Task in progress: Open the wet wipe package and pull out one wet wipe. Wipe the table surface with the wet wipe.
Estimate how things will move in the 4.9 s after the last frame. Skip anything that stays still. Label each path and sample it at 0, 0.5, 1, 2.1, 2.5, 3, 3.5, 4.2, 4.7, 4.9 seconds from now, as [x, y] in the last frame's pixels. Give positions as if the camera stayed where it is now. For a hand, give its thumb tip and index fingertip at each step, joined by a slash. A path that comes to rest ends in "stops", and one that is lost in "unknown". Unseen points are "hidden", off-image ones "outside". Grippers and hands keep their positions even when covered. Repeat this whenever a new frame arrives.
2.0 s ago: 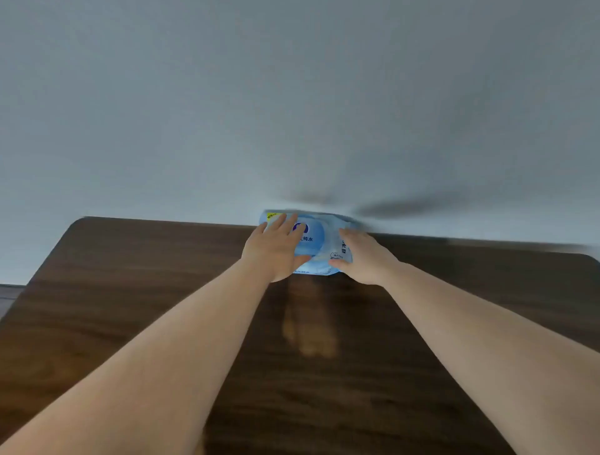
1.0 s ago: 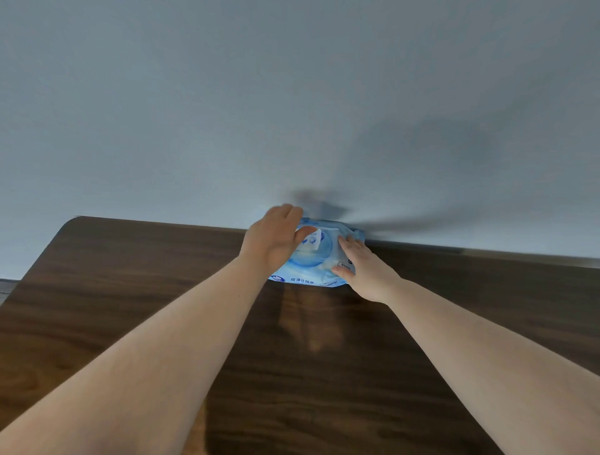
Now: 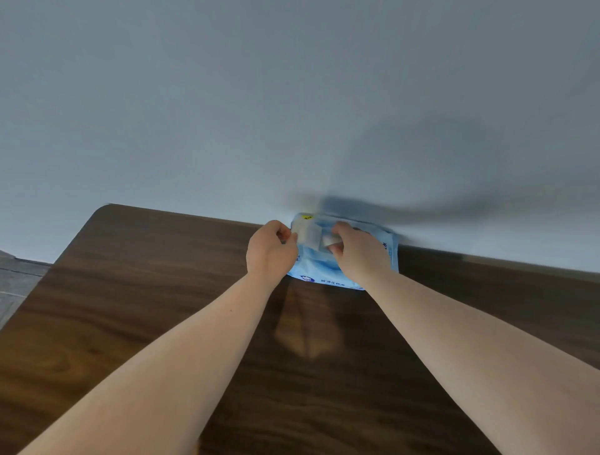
white wet wipe: [331, 240] [343, 219] [337, 259] [265, 274] [224, 330] [214, 317] [115, 281] [253, 304] [482, 358] [597, 397]
left hand: [291, 233]/[288, 237] [289, 230]/[285, 238] [328, 259]/[330, 259] [231, 264]/[234, 250] [179, 330]/[198, 333] [123, 360]/[84, 325] [120, 368]/[78, 330] [163, 364]/[136, 323] [385, 370]/[364, 315] [469, 389]/[446, 328]
right hand: [331, 239]/[335, 234] [357, 218]/[361, 222] [333, 259]/[351, 262] [303, 254]/[312, 266] [234, 320]/[232, 303] [174, 335]/[186, 300] [73, 308]/[82, 276] [212, 312]/[229, 280] [437, 344]/[455, 318] [541, 368]/[563, 348]

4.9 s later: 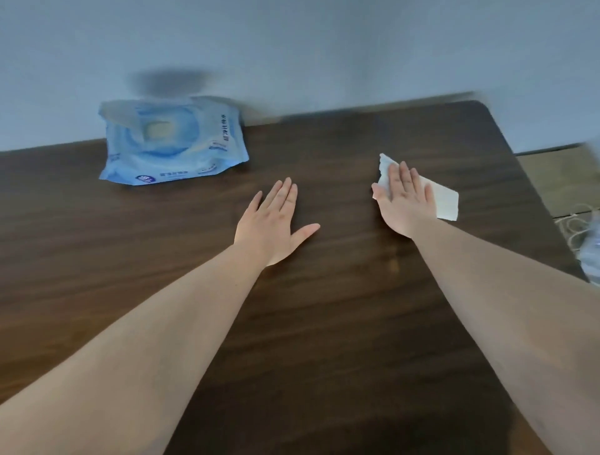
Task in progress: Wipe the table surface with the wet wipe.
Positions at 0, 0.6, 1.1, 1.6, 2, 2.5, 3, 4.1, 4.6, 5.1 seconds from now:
white wet wipe: [418, 191] [477, 197] [230, 199] outside outside [77, 234] [364, 205] [485, 251] [234, 277] outside
left hand: [317, 220]/[294, 180] [360, 219]/[332, 176] [124, 276]/[77, 244] outside outside outside [238, 269]/[210, 227] [327, 283]/[302, 236] [36, 406]/outside outside
right hand: [378, 185]/[395, 165] [437, 184]/[460, 169] [183, 212]/[200, 179] outside outside [25, 266]/[36, 227] [323, 211]/[335, 183] [439, 238]/[462, 217] [184, 295]/[202, 252] outside

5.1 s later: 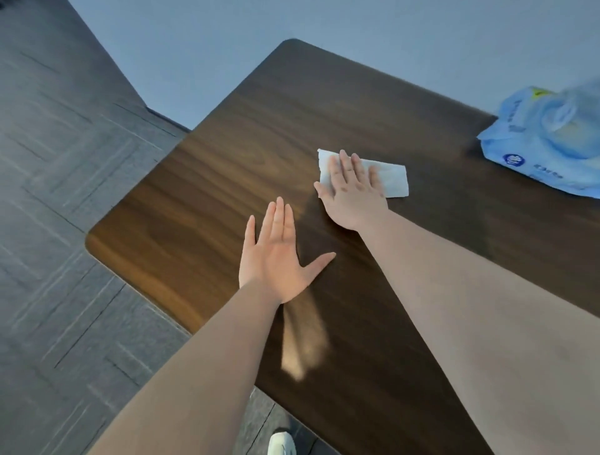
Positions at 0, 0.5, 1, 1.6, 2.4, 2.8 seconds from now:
white wet wipe: [363, 176] [278, 152] [435, 221] outside outside [552, 301]
left hand: [334, 248]/[286, 200] [327, 251]/[294, 202] [334, 254]/[297, 207] outside outside [407, 291]/[379, 237]
right hand: [320, 181]/[335, 156] [241, 164]/[247, 137] [391, 221]/[405, 192] outside outside [500, 285]/[523, 258]

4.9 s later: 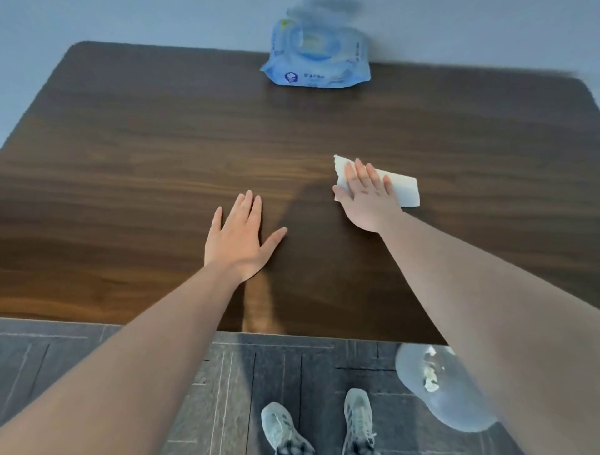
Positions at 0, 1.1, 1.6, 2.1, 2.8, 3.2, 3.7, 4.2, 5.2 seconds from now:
white wet wipe: [377, 184] [522, 218] [275, 198] [147, 194] [95, 199] [227, 196] [471, 207] outside [298, 217]
left hand: [282, 225]/[255, 192] [424, 230]/[399, 188] [149, 250]/[93, 239] [132, 256]/[75, 240] [120, 261]/[74, 236] [158, 251]/[122, 227] [375, 232]/[342, 188] [451, 246]/[416, 200] [141, 282]/[90, 254]
right hand: [338, 185]/[348, 162] [480, 207]/[499, 190] [236, 217]/[242, 186] [104, 221]/[110, 189] [51, 226]/[52, 195] [189, 216]/[192, 185] [430, 204]/[441, 181] [563, 233]/[583, 217] [257, 231]/[266, 199]

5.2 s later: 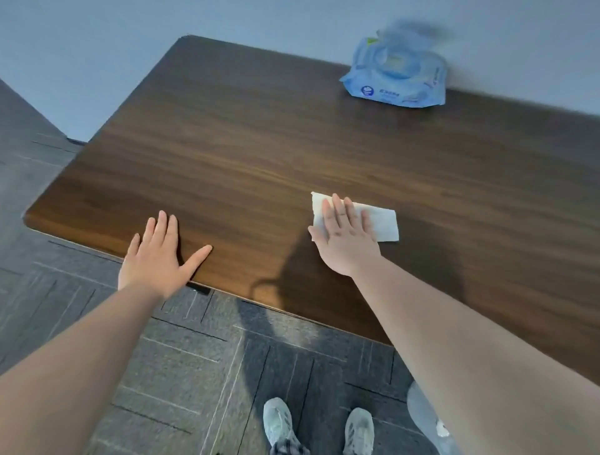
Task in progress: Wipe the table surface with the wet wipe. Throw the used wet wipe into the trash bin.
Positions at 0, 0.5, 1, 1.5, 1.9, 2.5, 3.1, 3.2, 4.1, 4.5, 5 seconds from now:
white wet wipe: [354, 220] [195, 191] [137, 185] [180, 208] [302, 230] [585, 311] outside outside outside outside outside
left hand: [208, 246]/[169, 213] [179, 249]/[118, 214] [157, 251]/[112, 209] [170, 264]/[115, 222] [253, 248]/[212, 200] [437, 285]/[408, 222] [485, 296]/[458, 234] [483, 294]/[457, 234] outside/[596, 300] outside outside
right hand: [314, 225]/[327, 198] [153, 208]/[163, 179] [99, 205]/[102, 177] [144, 226]/[145, 200] [267, 240]/[271, 210] [537, 289]/[552, 269] outside outside outside outside outside

